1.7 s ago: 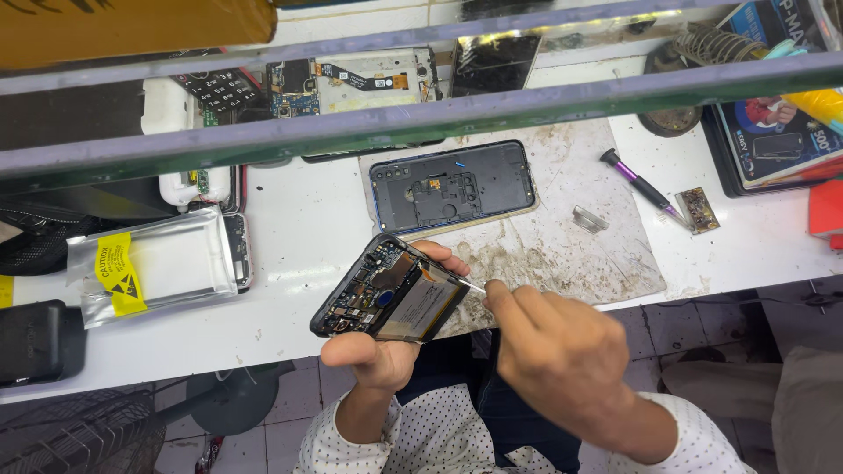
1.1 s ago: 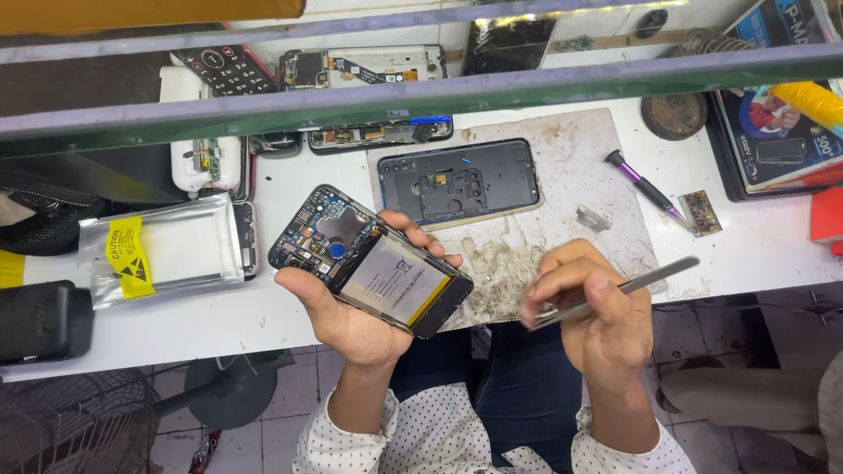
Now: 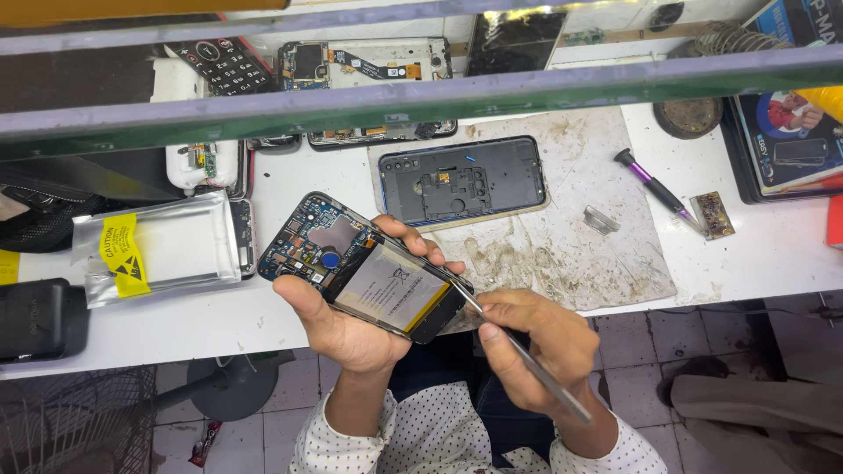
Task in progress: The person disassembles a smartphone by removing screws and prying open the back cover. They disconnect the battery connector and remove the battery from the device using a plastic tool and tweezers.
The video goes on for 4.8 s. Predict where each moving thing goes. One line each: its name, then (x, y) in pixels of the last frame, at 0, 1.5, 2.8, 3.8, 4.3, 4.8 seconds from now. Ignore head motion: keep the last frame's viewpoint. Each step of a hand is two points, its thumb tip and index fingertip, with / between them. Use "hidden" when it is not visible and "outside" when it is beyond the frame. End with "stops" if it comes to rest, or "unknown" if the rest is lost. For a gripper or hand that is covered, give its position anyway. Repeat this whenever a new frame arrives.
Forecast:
opened smartphone chassis: (365, 267) (406, 290) (396, 288) (400, 326) (403, 327) (382, 308)
metal tweezers: (522, 353) (531, 341) (569, 343) (493, 344) (481, 348) (562, 252)
silver phone battery: (393, 287) (431, 325) (420, 317) (443, 346) (443, 344) (423, 317)
left hand: (271, 286)/(393, 234) (358, 308)/(462, 297) (324, 316)/(438, 277) (332, 389)/(456, 326) (341, 395)/(444, 324) (338, 385)/(413, 287)
right hand: (492, 325)/(493, 313) (482, 351)/(509, 341) (543, 343)/(554, 327) (512, 352)/(517, 344) (525, 352)/(513, 342) (578, 254)/(586, 244)

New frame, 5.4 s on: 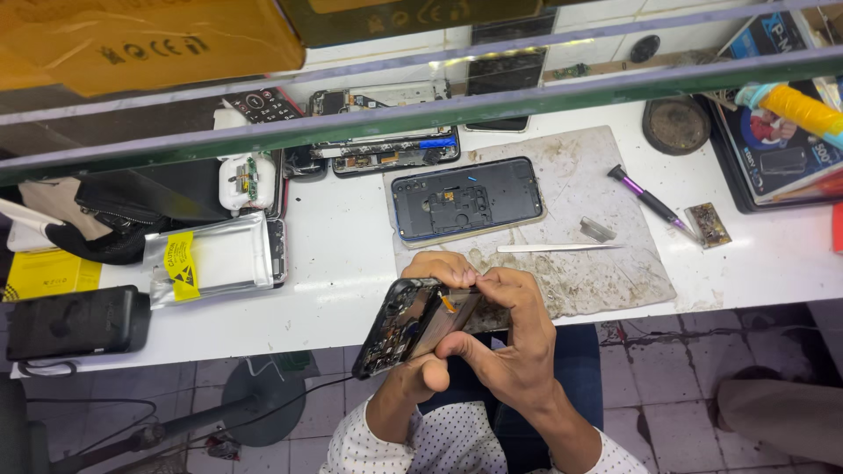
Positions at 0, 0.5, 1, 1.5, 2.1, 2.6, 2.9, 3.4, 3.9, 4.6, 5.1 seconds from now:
opened smartphone chassis: (406, 325) (416, 321) (422, 365) (436, 366) (429, 344) (428, 344) (426, 344) (396, 318) (389, 310) (380, 280) (384, 277)
silver phone battery: (443, 323) (431, 333) (449, 355) (464, 352) (458, 345) (459, 341) (449, 343) (428, 360) (403, 403) (560, 230) (538, 181)
left hand: (431, 394)/(457, 280) (446, 400)/(467, 279) (462, 436)/(473, 301) (463, 426)/(477, 294) (463, 420)/(471, 293) (460, 424)/(474, 303) (457, 427)/(474, 305) (376, 402)/(442, 276) (387, 382)/(431, 263) (295, 263)/(412, 228) (307, 262)/(412, 228)
right hand: (433, 343)/(480, 274) (431, 340)/(475, 289) (438, 364)/(497, 305) (443, 365)/(480, 298) (431, 353)/(477, 298) (431, 346)/(480, 305) (433, 349)/(486, 313) (447, 352)/(450, 336) (413, 376)/(421, 353) (568, 221)/(583, 205) (536, 190)/(556, 170)

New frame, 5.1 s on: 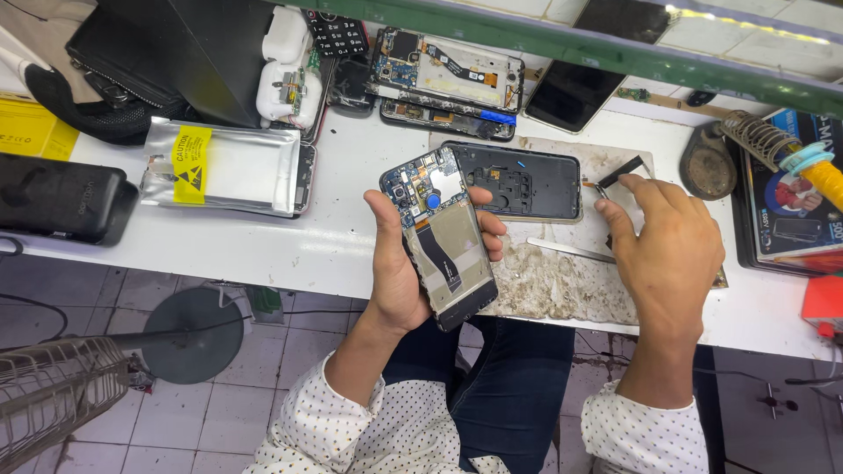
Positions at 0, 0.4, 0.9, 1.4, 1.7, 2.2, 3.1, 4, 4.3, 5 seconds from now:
opened smartphone chassis: (439, 238) (439, 232) (445, 242) (445, 249) (449, 250) (440, 244) (440, 233) (442, 257) (455, 265) (457, 247)
silver phone battery: (624, 187) (637, 207) stops
clear adhesive film: hidden (461, 292) (463, 298) (501, 300) (537, 303) (566, 422) hidden hidden hidden hidden
clear adhesive film scrap: hidden hidden hidden hidden hidden hidden (425, 271) (677, 381) hidden hidden
left hand: (365, 198)/(480, 197) (365, 217)/(482, 203) (366, 217)/(487, 215) (365, 206)/(493, 219) (370, 207)/(493, 221) (356, 214)/(485, 210) (366, 251)/(485, 214) (365, 215)/(490, 202) (384, 223)/(503, 213) (383, 219)/(476, 190)
right hand: (600, 197)/(626, 184) (430, 322)/(453, 310) (470, 311)/(479, 322) (571, 301)/(555, 323) (590, 296)/(568, 316) (606, 417)/(596, 436) (431, 285)/(438, 286) (697, 392)/(696, 382) (640, 352)/(652, 342) (589, 266)/(594, 244)

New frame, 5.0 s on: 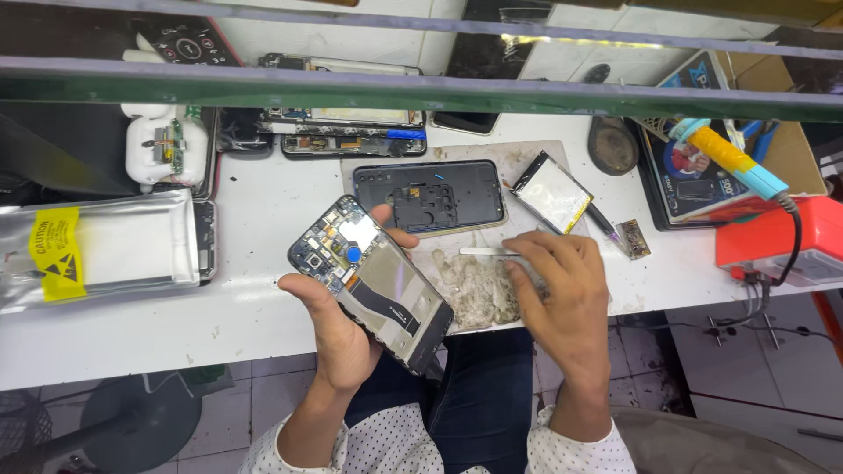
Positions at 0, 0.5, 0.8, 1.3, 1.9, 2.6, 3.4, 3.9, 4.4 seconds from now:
opened smartphone chassis: (371, 283) (421, 275) (428, 275) (429, 271) (428, 276) (431, 271) (447, 278) (470, 255) (464, 248)
metal tweezers: (507, 252) (616, 181) (634, 179) stops
silver phone battery: (552, 192) (552, 192) (545, 187) (593, 149) (558, 136) (543, 113) (493, 107) stops
left hand: (280, 278)/(381, 217) (405, 275)/(396, 216) (392, 269)/(400, 215) (387, 254)/(400, 210) (407, 265)/(402, 215) (415, 264)/(405, 214) (433, 241)/(439, 192) (482, 284)/(415, 186) (453, 294)/(381, 190)
right hand: (507, 266)/(506, 245) (631, 194)/(635, 176) (549, 204)/(579, 165) (593, 157)/(610, 137) (579, 135)/(581, 123) (529, 110)/(565, 72) (477, 343)/(477, 281) (515, 310)/(550, 237) (498, 310)/(537, 233)

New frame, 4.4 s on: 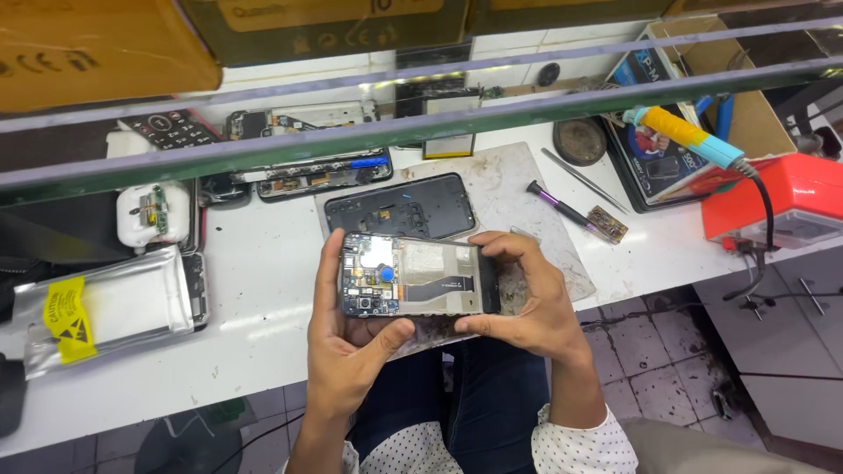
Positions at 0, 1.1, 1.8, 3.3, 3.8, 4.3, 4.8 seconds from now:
opened smartphone chassis: (419, 276) (421, 285) (414, 294) hidden hidden (419, 303) (419, 303)
left hand: (408, 321)/(338, 234) (387, 304)/(340, 231) (401, 338)/(383, 288) unknown
right hand: (460, 330)/(488, 254) (456, 329)/(460, 255) (527, 256)/(535, 249) (515, 309)/(517, 307) unknown

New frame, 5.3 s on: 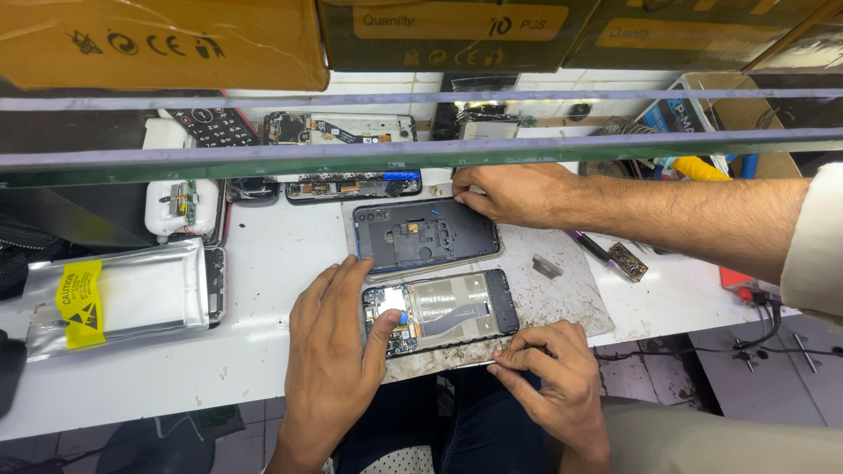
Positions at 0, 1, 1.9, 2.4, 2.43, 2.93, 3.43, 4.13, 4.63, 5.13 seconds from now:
left hand: (394, 312)/(361, 264) (397, 314)/(356, 257) (410, 321)/(358, 269) (413, 326)/(359, 262) (413, 325)/(359, 262) (431, 349)/(386, 276) (428, 339)/(379, 275) (425, 349)/(399, 286) unknown
right hand: (491, 368)/(503, 360) (488, 368)/(500, 359) (489, 366)/(501, 361) (489, 366)/(500, 355) (489, 365)/(500, 354) (489, 367)/(501, 357) (491, 365)/(503, 358) (495, 368)/(505, 356) (532, 288)/(534, 259) (500, 269)/(503, 232)

